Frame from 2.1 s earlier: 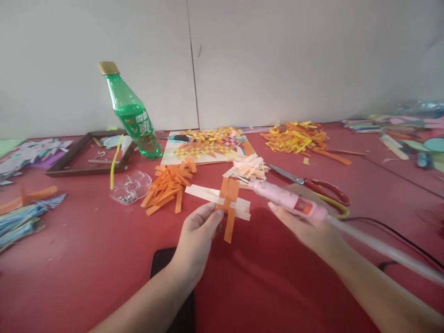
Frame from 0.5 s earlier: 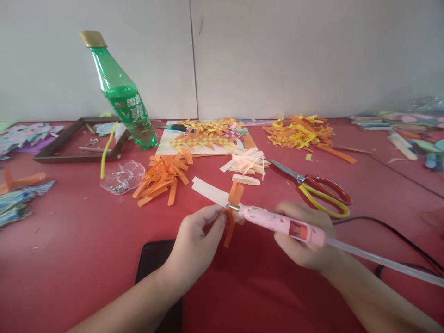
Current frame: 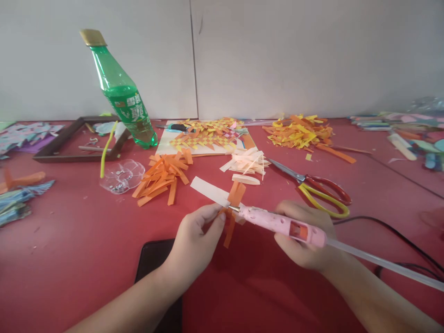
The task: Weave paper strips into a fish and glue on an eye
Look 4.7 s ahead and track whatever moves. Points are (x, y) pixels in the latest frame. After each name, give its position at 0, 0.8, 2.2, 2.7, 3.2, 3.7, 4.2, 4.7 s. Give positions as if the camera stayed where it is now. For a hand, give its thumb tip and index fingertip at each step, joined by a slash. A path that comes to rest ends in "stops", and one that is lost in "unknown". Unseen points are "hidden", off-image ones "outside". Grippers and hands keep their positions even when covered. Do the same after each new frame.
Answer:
pink hot glue gun: (280, 224) (281, 221) (279, 219) (271, 189) (265, 193) (261, 193) stops
woven orange and cream paper strips: (232, 204) (228, 203) (225, 202) (212, 190) (231, 207) (259, 265) (258, 261) (249, 238)
left hand: (225, 214)/(236, 206) (223, 210)/(234, 204) (218, 207)/(227, 201) (204, 197)/(194, 186) (221, 206)/(221, 205) (251, 256)/(265, 256) (249, 252)/(266, 249) (246, 228)/(252, 225)
right hand: (283, 225)/(291, 233) (285, 223)/(292, 232) (284, 223)/(299, 231) (267, 199)/(284, 212) (268, 203)/(282, 206) (266, 228)/(255, 223) (270, 235)/(272, 205) (267, 245)/(254, 243)

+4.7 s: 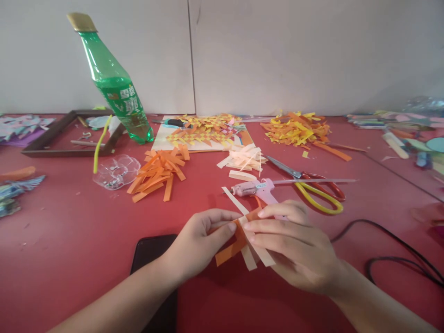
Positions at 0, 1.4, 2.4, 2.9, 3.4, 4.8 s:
woven orange and cream paper strips: (244, 233) (242, 220) (241, 221) (242, 220) (246, 227) (246, 229)
left hand: (242, 223)/(248, 221) (232, 210)/(229, 216) (240, 219)/(244, 222) (240, 220)/(244, 221) (246, 229)/(249, 230) (244, 226)/(246, 232)
right hand: (262, 240)/(249, 238) (260, 240)/(274, 219) (260, 223)/(265, 207) (261, 221)/(266, 207) (256, 227)/(257, 213) (253, 228)/(255, 221)

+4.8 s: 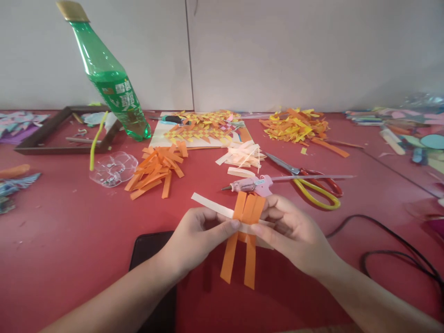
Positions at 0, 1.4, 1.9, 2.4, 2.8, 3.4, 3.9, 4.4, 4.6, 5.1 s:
pink hot glue gun: (255, 185) (255, 185) (255, 185) (255, 185) (255, 185) (262, 183) (296, 205) (275, 223) stops
woven orange and cream paper strips: (244, 225) (241, 218) (245, 220) (245, 224) (247, 227) (212, 192) (219, 193) (222, 202) stops
left hand: (243, 221)/(245, 227) (250, 235)/(240, 221) (251, 241)/(243, 224) (248, 238)/(242, 237) (248, 232)/(239, 239) (214, 194)/(210, 202) (216, 198)/(220, 195) (221, 206)/(222, 207) (220, 207)/(225, 206) (219, 205)/(226, 213)
right hand: (251, 223)/(254, 217) (251, 225)/(247, 204) (250, 221)/(246, 199) (251, 228)/(253, 217) (250, 231)/(253, 214) (273, 199)/(278, 196) (271, 214)/(269, 204) (274, 222)/(270, 227) (270, 222)/(263, 219) (274, 219)/(266, 223)

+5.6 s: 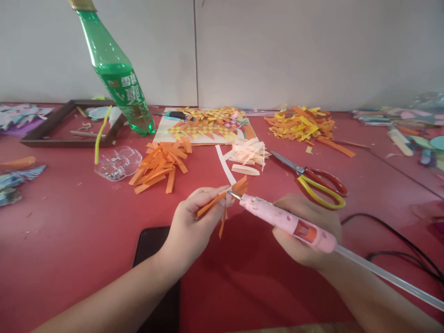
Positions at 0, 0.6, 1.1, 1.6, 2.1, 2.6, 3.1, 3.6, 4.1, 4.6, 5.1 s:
pink hot glue gun: (287, 221) (286, 220) (286, 220) (286, 221) (280, 220) (280, 219) (279, 220) (283, 220) (281, 216) (273, 181) (264, 189)
woven orange and cream paper strips: (228, 196) (228, 196) (227, 196) (219, 184) (223, 186) (224, 186) (224, 187) (222, 185) (221, 185) (213, 180) (229, 189)
left hand: (225, 199)/(233, 206) (224, 198)/(231, 202) (223, 198)/(231, 198) (215, 188)/(219, 185) (221, 195)/(229, 197) (220, 196)/(228, 197) (221, 195)/(229, 201) (219, 192)/(230, 201) (218, 192)/(225, 198) (210, 187)/(205, 184) (225, 197)/(220, 194)
right hand: (279, 216)/(274, 221) (281, 216)/(277, 223) (282, 217)/(275, 220) (281, 217)/(274, 219) (281, 217)/(278, 225) (279, 217)/(283, 229) (280, 217)/(289, 233) (281, 216)/(283, 227) (282, 216)/(284, 225) (269, 192)/(286, 207) (267, 199)/(286, 204)

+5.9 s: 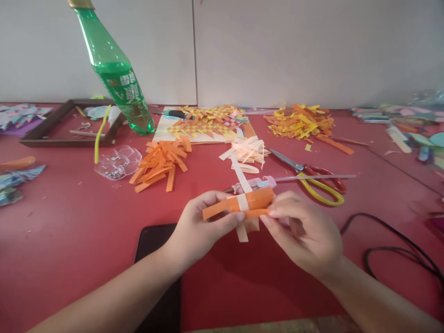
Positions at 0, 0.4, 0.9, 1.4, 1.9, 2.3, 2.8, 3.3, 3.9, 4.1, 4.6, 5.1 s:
woven orange and cream paper strips: (245, 203) (245, 204) (246, 206) (246, 205) (244, 206) (244, 207) (244, 208) (246, 205) (250, 209) (252, 210) (256, 221) (254, 225)
left hand: (243, 212)/(236, 207) (247, 213)/(236, 206) (247, 215)/(238, 218) (248, 215)/(236, 210) (248, 215)/(233, 209) (247, 216)/(232, 211) (246, 215)/(237, 211) (245, 213)/(239, 206) (238, 202)/(238, 202) (242, 207)/(241, 209) (250, 218)/(248, 220) (249, 219)/(247, 225)
right hand: (269, 219)/(271, 218) (266, 217)/(273, 217) (267, 216)/(278, 211) (262, 211)/(269, 198) (261, 214)/(268, 202) (261, 214)/(269, 204) (261, 214)/(271, 202) (263, 209)/(271, 200) (264, 212)/(272, 201) (268, 218)/(281, 194) (269, 212)/(278, 218) (266, 215)/(277, 218)

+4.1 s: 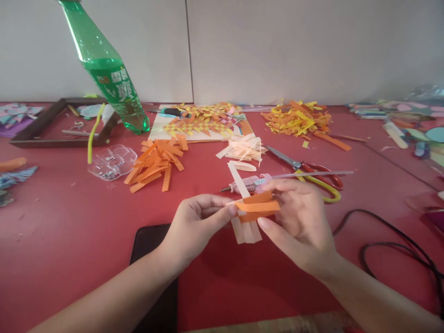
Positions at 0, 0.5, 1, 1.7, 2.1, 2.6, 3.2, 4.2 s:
woven orange and cream paper strips: (248, 209) (252, 220) (250, 224) (249, 224) (245, 218) (249, 216) (243, 204) (246, 205)
left hand: (238, 206)/(237, 208) (246, 217)/(244, 219) (245, 218)/(243, 223) (244, 218)/(242, 227) (241, 212)/(236, 223) (248, 219)/(248, 226) (241, 210)/(248, 210) (242, 212)/(251, 212)
right hand: (264, 216)/(277, 192) (266, 211)/(274, 216) (263, 213)/(273, 216) (263, 209)/(273, 206) (261, 209)/(272, 199) (264, 201)/(265, 201) (254, 224)/(255, 227) (256, 211)/(253, 215)

